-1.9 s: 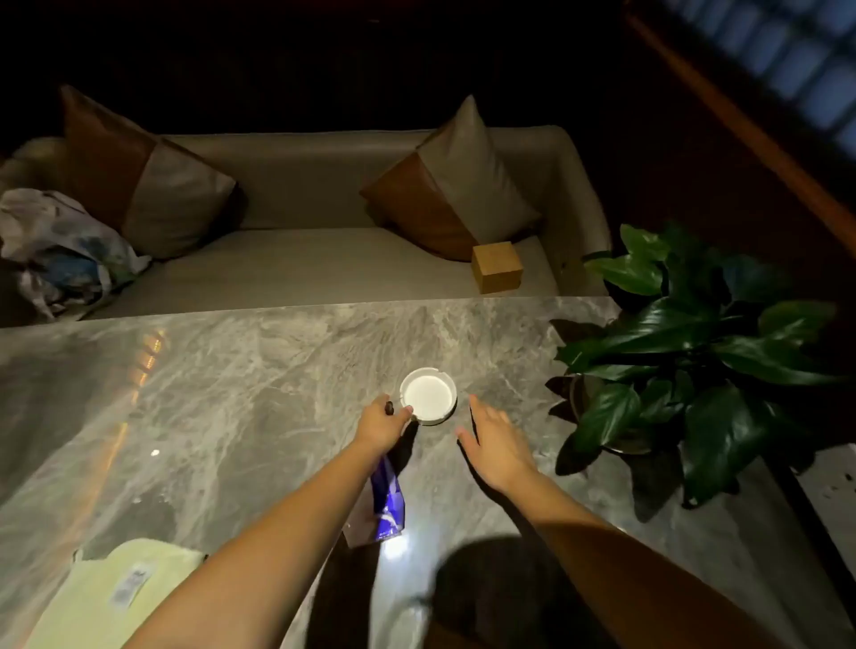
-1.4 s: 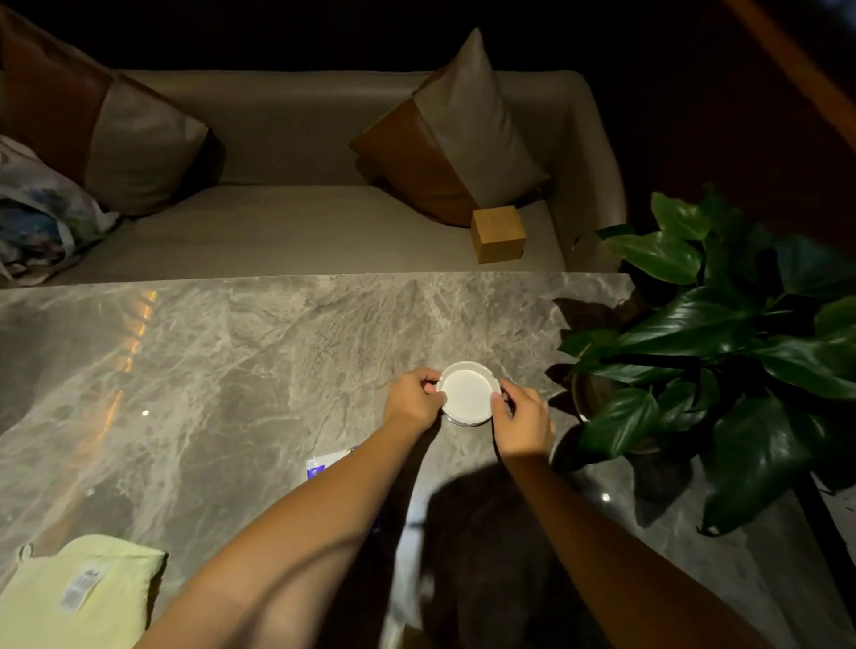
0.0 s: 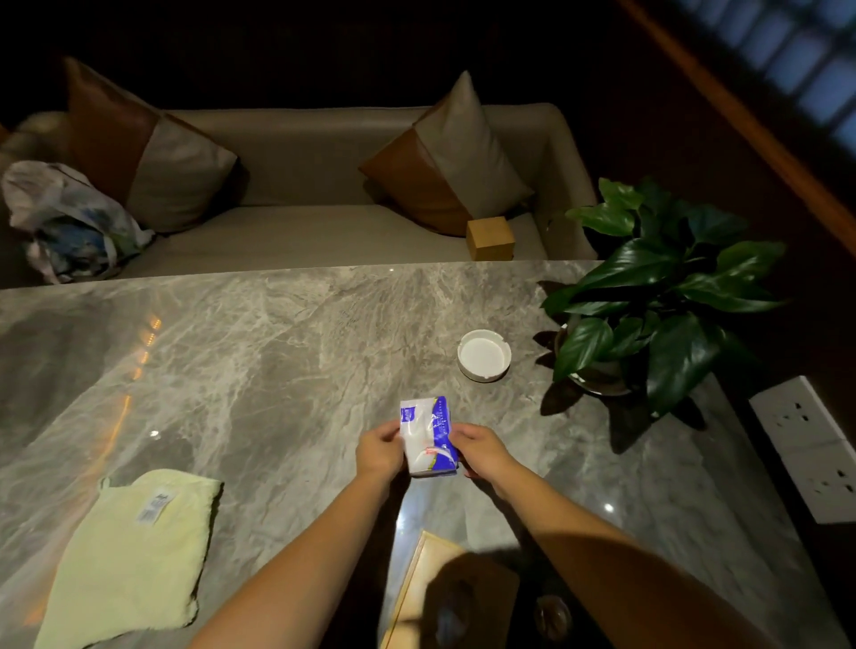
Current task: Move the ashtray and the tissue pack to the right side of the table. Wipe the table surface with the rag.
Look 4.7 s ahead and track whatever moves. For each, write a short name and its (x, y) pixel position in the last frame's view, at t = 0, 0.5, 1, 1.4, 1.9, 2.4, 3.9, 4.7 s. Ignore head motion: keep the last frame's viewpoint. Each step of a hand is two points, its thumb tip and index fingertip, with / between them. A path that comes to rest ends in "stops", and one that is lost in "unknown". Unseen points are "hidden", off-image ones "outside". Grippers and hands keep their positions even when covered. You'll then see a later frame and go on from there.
blue and white tissue pack: (428, 436) (490, 432) stops
small jar with wooden lid: (552, 618) (552, 618) (552, 618) (545, 617) (573, 605) (622, 565) hidden hidden
pale yellow rag: (131, 559) (131, 559) (131, 559) (131, 559) (131, 559) (131, 559) (120, 560) (123, 524)
left hand: (405, 438)/(416, 423) (466, 439)/(484, 430) (466, 471)/(458, 487) (553, 590)/(533, 584) (587, 600)/(555, 593) (623, 564)/(604, 566) outside outside
right hand: (454, 438)/(441, 439) (513, 436)/(502, 434) (536, 477)/(530, 483) (572, 566)/(558, 575) (588, 583)/(579, 586) (633, 552)/(625, 542) (96, 572)/(129, 522) (85, 521)/(131, 472)

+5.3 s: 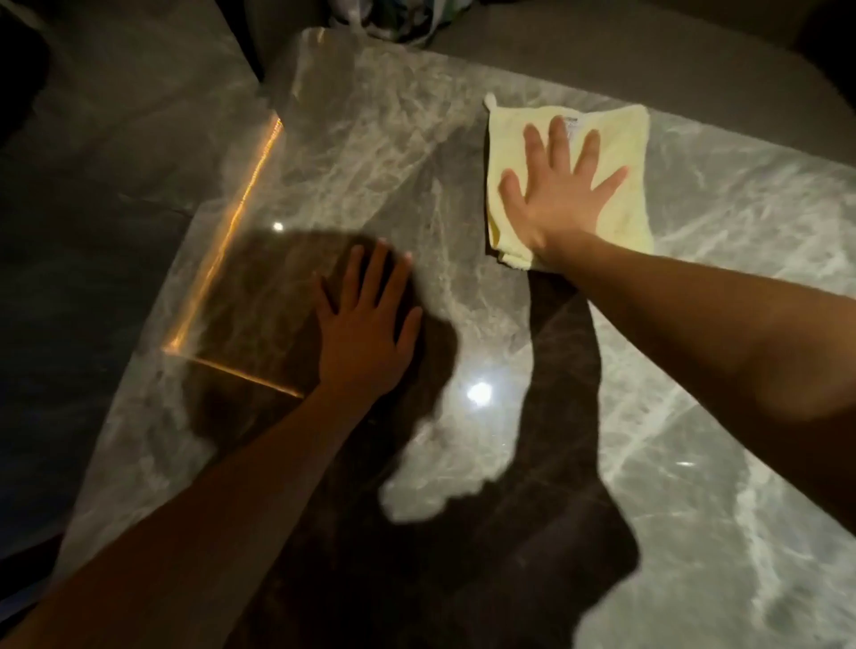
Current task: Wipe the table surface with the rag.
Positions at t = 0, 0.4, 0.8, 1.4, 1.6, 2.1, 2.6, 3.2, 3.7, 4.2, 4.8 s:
pale yellow rag: (568, 186) (526, 342) (525, 505) (365, 92) (365, 112) (514, 508) (583, 187) (590, 329) (623, 438) (729, 177) (676, 472)
left hand: (415, 308)/(401, 256) (402, 303)/(390, 253) (361, 328)/(326, 274) (357, 327)/(321, 276) (350, 317)/(314, 269) (384, 332)/(368, 281) (460, 280)/(438, 234) (455, 281)/(439, 233) (531, 284)/(530, 244) (578, 295)/(549, 248) (579, 316)/(570, 269)
right hand: (508, 172)/(533, 128) (469, 373)/(467, 304) (462, 545)/(453, 471) (308, 111)/(314, 56) (315, 146)/(307, 92) (462, 549)/(451, 477) (530, 173)/(546, 128) (531, 345)/(539, 284) (563, 431)/(585, 378) (673, 154)/(695, 115) (622, 480)/(639, 421)

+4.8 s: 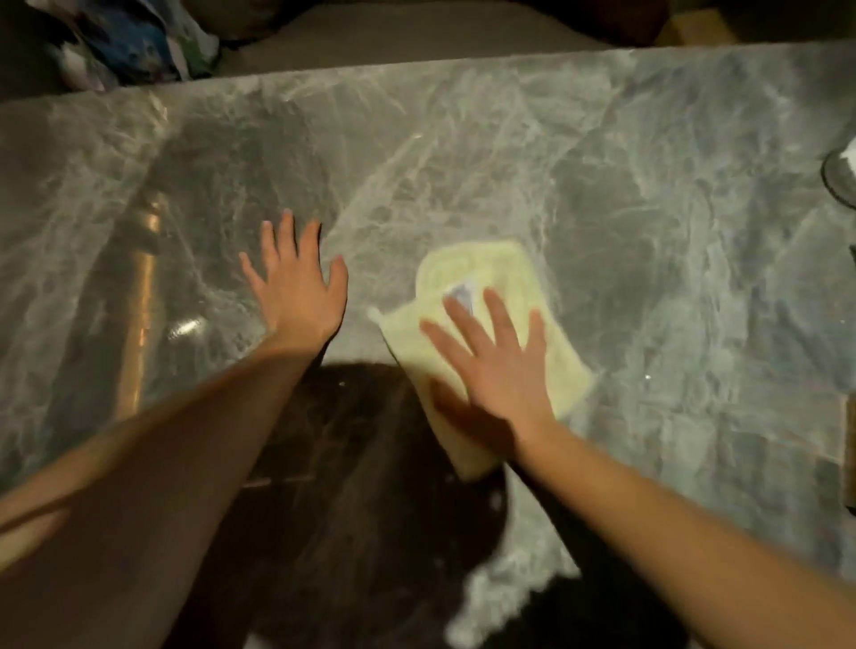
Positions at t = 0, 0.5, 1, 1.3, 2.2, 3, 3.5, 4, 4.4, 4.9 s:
pale yellow rag: (483, 355) (568, 337) (588, 94) (587, 97) (660, 297) (704, 84) (703, 300) (634, 435) (450, 388) (220, 376)
left hand: (335, 256)/(314, 221) (470, 222)/(452, 183) (495, 212)/(478, 178) (494, 211)/(477, 176) (547, 256)/(544, 215) (548, 249)/(540, 214) (551, 250)/(547, 213) (381, 313)/(375, 268) (184, 391)/(175, 344) (151, 384)/(133, 340)
right hand: (430, 381)/(429, 324) (511, 346)/(521, 293) (545, 86)/(558, 53) (546, 94)/(554, 60) (603, 284)/(633, 237) (657, 75)/(675, 43) (645, 314)/(653, 263) (566, 440)/(571, 376) (399, 435)/(380, 359) (161, 456)/(128, 382)

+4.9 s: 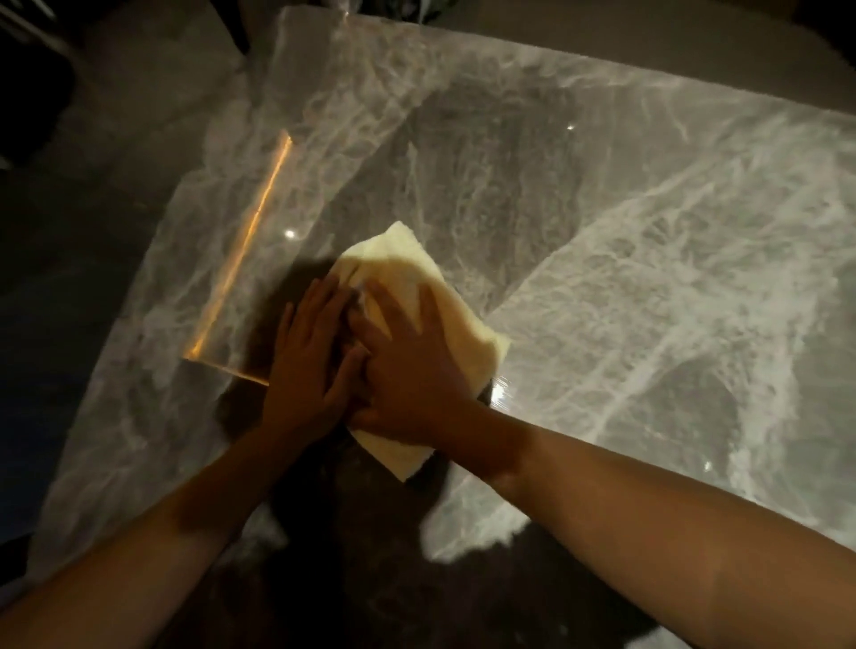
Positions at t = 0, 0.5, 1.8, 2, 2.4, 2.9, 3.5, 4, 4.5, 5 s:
pale yellow rag: (408, 348) (466, 483) (213, 322) (275, 398) (646, 636) (579, 620) (190, 407) (268, 482) outside (561, 542)
left hand: (361, 338)/(351, 286) (300, 447)/(259, 395) (281, 533)/(221, 491) (253, 547)/(209, 497) (263, 538)/(208, 497) (232, 556)/(212, 514) (82, 453)/(76, 410) (189, 491)/(174, 453) (358, 491)/(332, 431) (220, 441)/(197, 390)
right hand: (340, 403)/(331, 321) (430, 549)/(396, 478) (161, 380)/(139, 317) (234, 462)/(197, 402) outside/(557, 645) outside/(483, 616) (121, 481)/(94, 409) (211, 565)/(184, 495) outside (508, 592)/(479, 513)

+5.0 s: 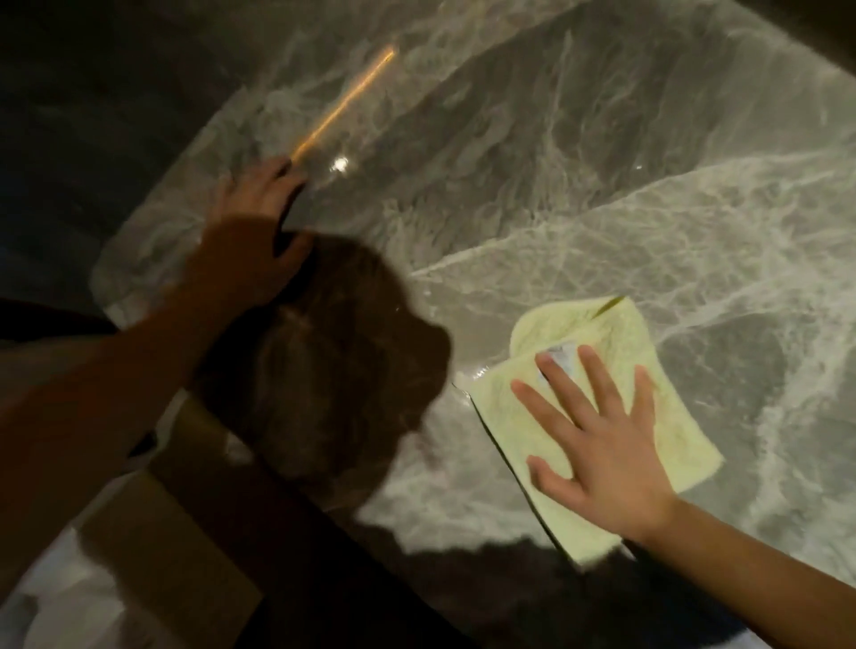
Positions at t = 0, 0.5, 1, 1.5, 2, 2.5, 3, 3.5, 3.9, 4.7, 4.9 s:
pale yellow rag: (593, 422) (405, 127) (429, 307) (706, 625) outside outside outside outside outside (567, 303) (561, 216)
left hand: (307, 227)/(297, 178) (293, 200)/(279, 164) (427, 168)/(410, 146) (727, 445)/(757, 399) (819, 472)/(841, 430) (805, 471)/(835, 427) (805, 470)/(835, 429) (807, 471)/(825, 425) (802, 405)/(786, 340) (515, 124)/(520, 77) (510, 118)/(515, 76)
right hand: (524, 453)/(517, 381) (336, 129)/(356, 71) (368, 331)/(382, 267) (637, 610)/(677, 550) outside outside outside outside (792, 457)/(846, 426) (506, 302)/(538, 247) (500, 206)/(526, 161)

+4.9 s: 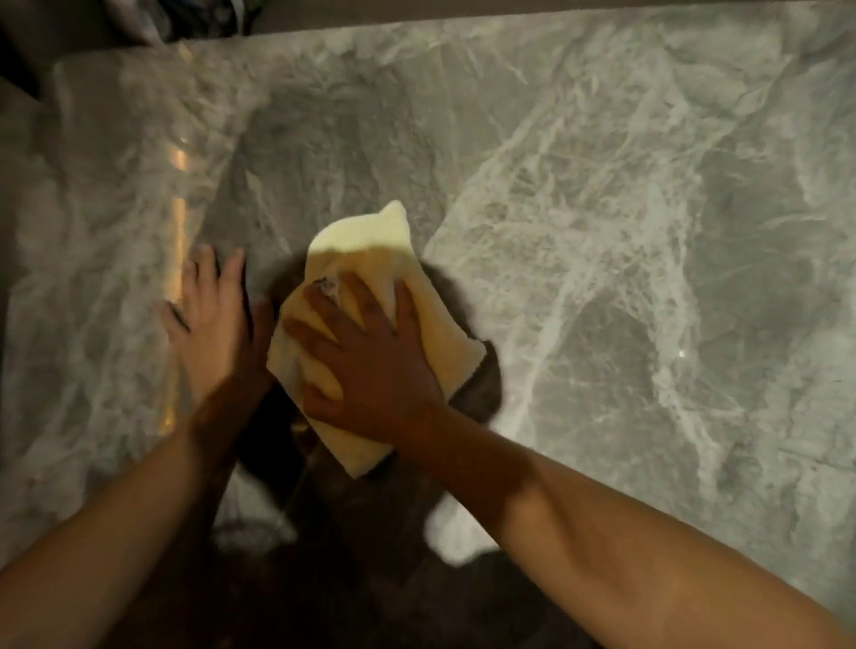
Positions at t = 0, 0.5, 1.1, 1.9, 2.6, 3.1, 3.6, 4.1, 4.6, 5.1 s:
pale yellow rag: (370, 341) (254, 108) (410, 355) (529, 118) (543, 162) (628, 453) (700, 251) (732, 50) (768, 294) (773, 428)
left hand: (258, 293)/(232, 251) (241, 287)/(225, 252) (275, 302)/(258, 256) (397, 273)/(385, 222) (400, 276)/(386, 218) (407, 269)/(393, 216) (579, 219)/(553, 178) (598, 234)/(560, 174) (606, 251)/(580, 187) (690, 262)/(690, 212)
right hand: (307, 389)/(301, 321) (191, 140)/(192, 89) (355, 399)/(345, 340) (465, 121)/(487, 72) (482, 179)/(498, 129) (553, 490)/(566, 414) (651, 248)/(634, 209) (698, 28)/outside (710, 320)/(708, 266) (706, 431)/(732, 364)

